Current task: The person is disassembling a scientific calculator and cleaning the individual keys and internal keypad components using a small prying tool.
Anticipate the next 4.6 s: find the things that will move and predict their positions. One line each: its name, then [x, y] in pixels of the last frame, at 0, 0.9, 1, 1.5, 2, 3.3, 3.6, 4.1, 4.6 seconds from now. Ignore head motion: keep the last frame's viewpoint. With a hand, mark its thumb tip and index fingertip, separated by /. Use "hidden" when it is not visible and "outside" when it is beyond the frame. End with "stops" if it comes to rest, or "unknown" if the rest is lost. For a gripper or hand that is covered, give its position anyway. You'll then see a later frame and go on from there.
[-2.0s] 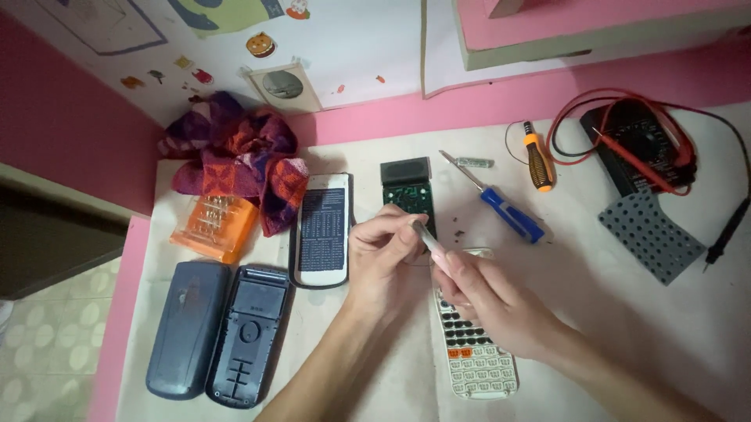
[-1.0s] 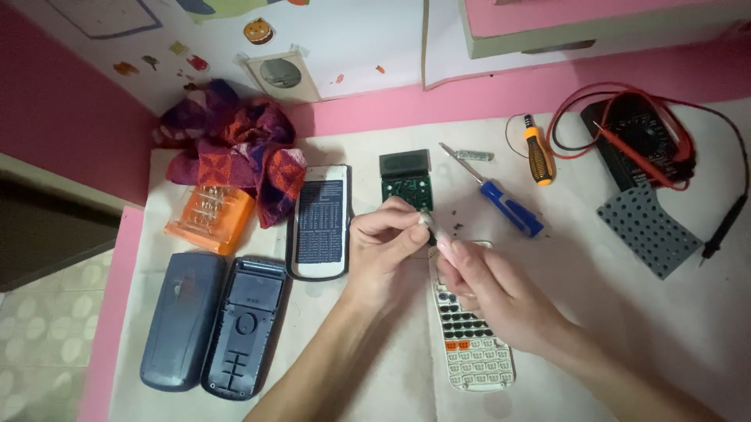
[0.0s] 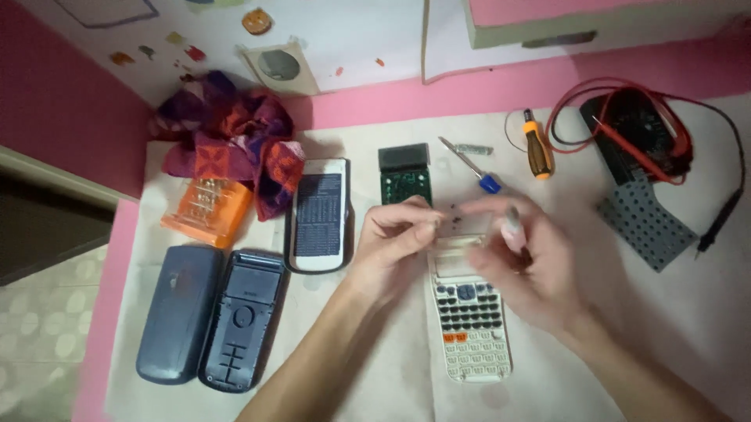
pink-handled blade tool: [514, 234] [525, 288] [549, 309] [539, 343] [546, 366] [545, 314] [511, 177] [485, 196] [469, 213]
white calculator key: [437, 222] [488, 268] [499, 290] [499, 330] stops
white calculator key: [485, 335] [485, 335] [485, 335] [485, 335] [485, 335] [501, 323] [475, 202] [461, 220] [428, 194]
left hand: [434, 225]/[439, 216] [480, 270]/[480, 267] [481, 264]/[484, 256] [456, 214]/[459, 223] [454, 214]/[461, 218] [449, 214]/[456, 228] [462, 239]/[449, 195] [457, 228]/[451, 200] [431, 204]/[430, 182]
right hand: [469, 247]/[472, 203] [487, 272]/[484, 260] [531, 305]/[500, 283] [515, 347]/[496, 329] [524, 357]/[500, 342] [512, 327]/[504, 317] [484, 200]/[482, 208] [468, 215]/[477, 234] [479, 221]/[462, 243]

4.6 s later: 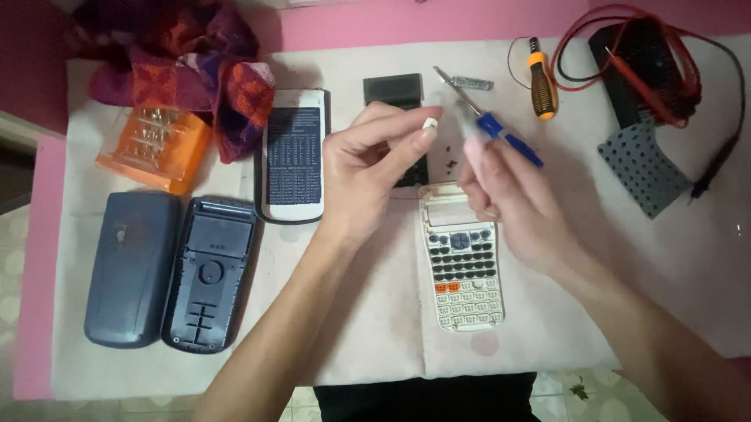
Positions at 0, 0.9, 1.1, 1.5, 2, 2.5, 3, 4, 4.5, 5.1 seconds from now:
pink-handled blade tool: [474, 150] [452, 165] [449, 168] [448, 165] [527, 154] [527, 201] [532, 198] [503, 258] [493, 275] [541, 230]
white calculator key: [431, 124] [432, 138] [427, 136] [422, 131] [415, 143] [478, 197] [481, 202] [476, 271] [477, 280] [479, 283]
left hand: [433, 137]/[433, 110] [429, 150]/[429, 135] [423, 145]/[425, 129] [418, 141]/[419, 124] [409, 141]/[428, 132] [475, 201]/[470, 199] [476, 206]/[485, 200] [416, 121]/[439, 160] [442, 133]/[449, 170] [460, 271]/[465, 265]
right hand: [486, 159]/[462, 187] [461, 176]/[460, 211] [456, 178]/[457, 215] [461, 171]/[445, 207] [497, 177]/[490, 151] [477, 191]/[475, 181] [508, 179]/[485, 192] [488, 272]/[477, 260] [482, 289]/[478, 277] [505, 254]/[492, 243]

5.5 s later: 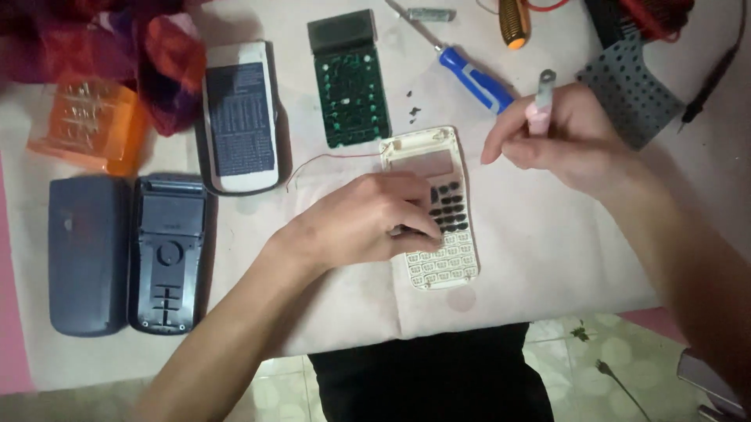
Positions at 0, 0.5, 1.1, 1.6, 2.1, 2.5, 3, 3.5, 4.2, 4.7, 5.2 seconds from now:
pink-handled blade tool: [540, 115] [524, 134] [519, 136] [445, 114] [456, 114] [483, 145] [453, 134] [417, 160] [409, 163] [402, 171] [407, 166]
white calculator key: [439, 241] [441, 242] [443, 242] [419, 170] [430, 162] [431, 146] [383, 119] [380, 121] [375, 117] [362, 118] [382, 124]
left hand: [439, 249]/[438, 248] [439, 248]/[438, 247] [440, 246]/[439, 248] [412, 178]/[412, 163] [422, 169]/[420, 150] [427, 151]/[437, 140] [380, 122]/[390, 123] [395, 138]/[387, 120] [387, 120]/[383, 120] [357, 104]/[364, 107] [388, 124]/[386, 120]
right hand: [502, 149]/[486, 153] [492, 168]/[475, 171] [488, 168]/[472, 172] [421, 161]/[392, 160] [421, 161]/[450, 171] [428, 156]/[429, 126] [467, 123]/[427, 154] [428, 148]/[410, 201] [414, 150]/[419, 215] [408, 156]/[409, 218] [419, 156]/[412, 220]

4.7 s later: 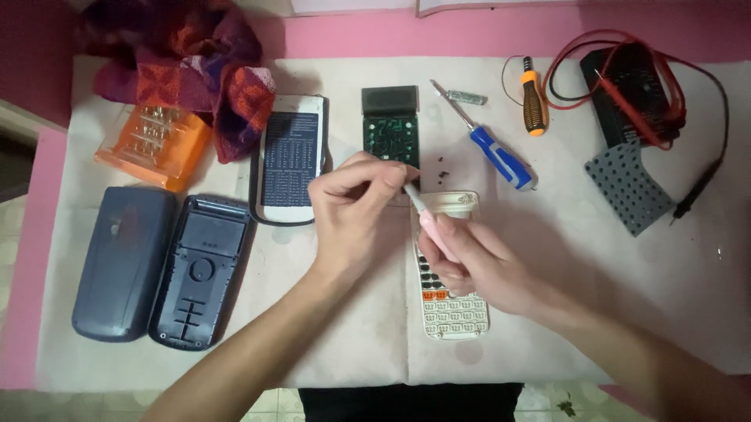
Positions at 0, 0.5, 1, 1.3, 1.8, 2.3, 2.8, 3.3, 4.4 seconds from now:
pink-handled blade tool: [431, 226] [436, 222] [513, 220] [496, 244] [499, 233] [473, 282] [482, 312] [483, 315] [482, 320]
white calculator key: [406, 178] [423, 186] [453, 215] [448, 217] [460, 214] [444, 273] [449, 292] stops
left hand: [405, 167]/[409, 170] [429, 187]/[427, 183] [463, 224]/[456, 210] [470, 233]/[465, 220] [458, 221]/[461, 218] [377, 144]/[394, 172] [346, 129]/[366, 156] stops
right hand: [438, 215]/[431, 268] [448, 216]/[433, 271] [453, 230]/[472, 187] [457, 211]/[453, 212] [471, 202]/[454, 206] [463, 268]/[451, 267] [467, 297]/[461, 291] [466, 299]/[452, 289] [476, 289]/[472, 310]

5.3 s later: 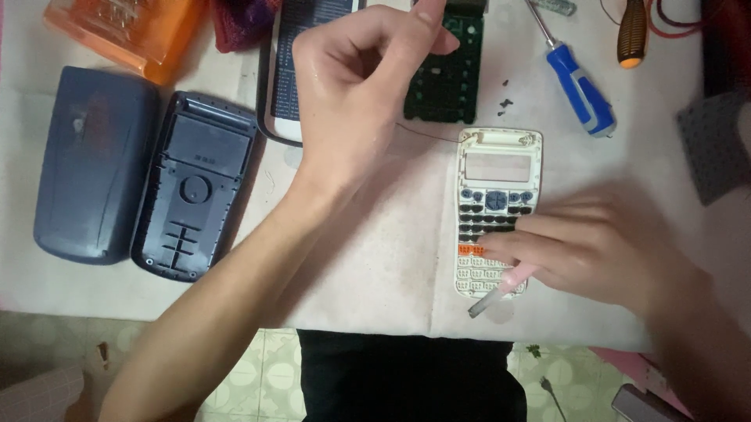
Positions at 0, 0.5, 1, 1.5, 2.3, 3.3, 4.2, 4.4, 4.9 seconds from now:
pink-handled blade tool: [514, 278] [514, 285] [512, 282] [509, 279] [514, 280] [630, 162] [616, 152] [615, 147] [538, 189]
orange calculator key: [478, 250] [478, 250] [478, 250] [478, 250] [478, 250] [551, 195] [524, 154] [508, 124] [515, 141]
left hand: [432, 9]/[454, 49] [431, 7]/[452, 48] [432, 10]/[452, 55] [432, 6]/[455, 47] [430, 9]/[451, 55] [546, 231]/[561, 142] [540, 170]/[541, 136] [526, 132]/[530, 100] [525, 151]/[538, 118]
right hand: [513, 238]/[493, 249] [495, 255]/[490, 252] [488, 249]/[502, 258] [490, 244]/[492, 250] [499, 242]/[490, 251] [571, 191]/[552, 195] [649, 135]/[536, 149] [657, 146]/[566, 178] [553, 200]/[496, 210]

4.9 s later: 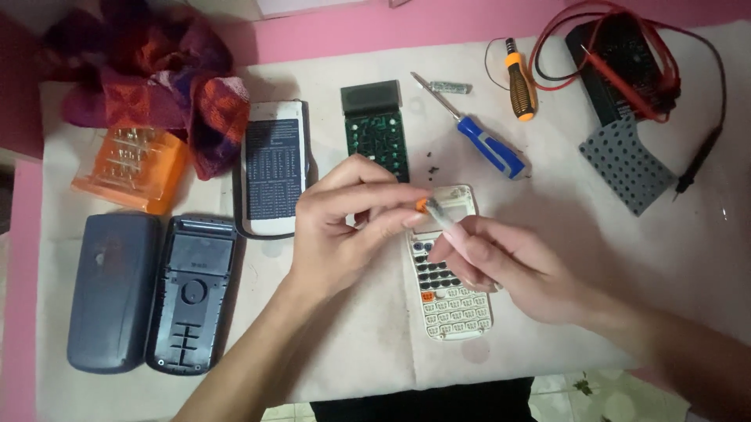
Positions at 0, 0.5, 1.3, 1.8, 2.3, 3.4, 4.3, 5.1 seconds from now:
pink-handled blade tool: [458, 237] [452, 240] [442, 237] [445, 241] [442, 235] [481, 282] [469, 295] [465, 303]
orange calculator key: [422, 205] [421, 214] [408, 192] [414, 201] [414, 195] hidden [430, 267] [429, 279]
left hand: [420, 216]/[422, 190] [424, 223]/[420, 202] [411, 202]/[407, 185] [415, 210]/[414, 195] [415, 204]/[412, 189] [436, 254]/[439, 247] [423, 267]/[428, 269] [425, 277]/[428, 279]
right hand: [467, 245]/[433, 260] [463, 247]/[437, 270] [451, 241]/[432, 272] [456, 249]/[444, 281] [450, 236]/[438, 272] [438, 253]/[453, 243] [434, 273]/[440, 257] [436, 286]/[441, 274]

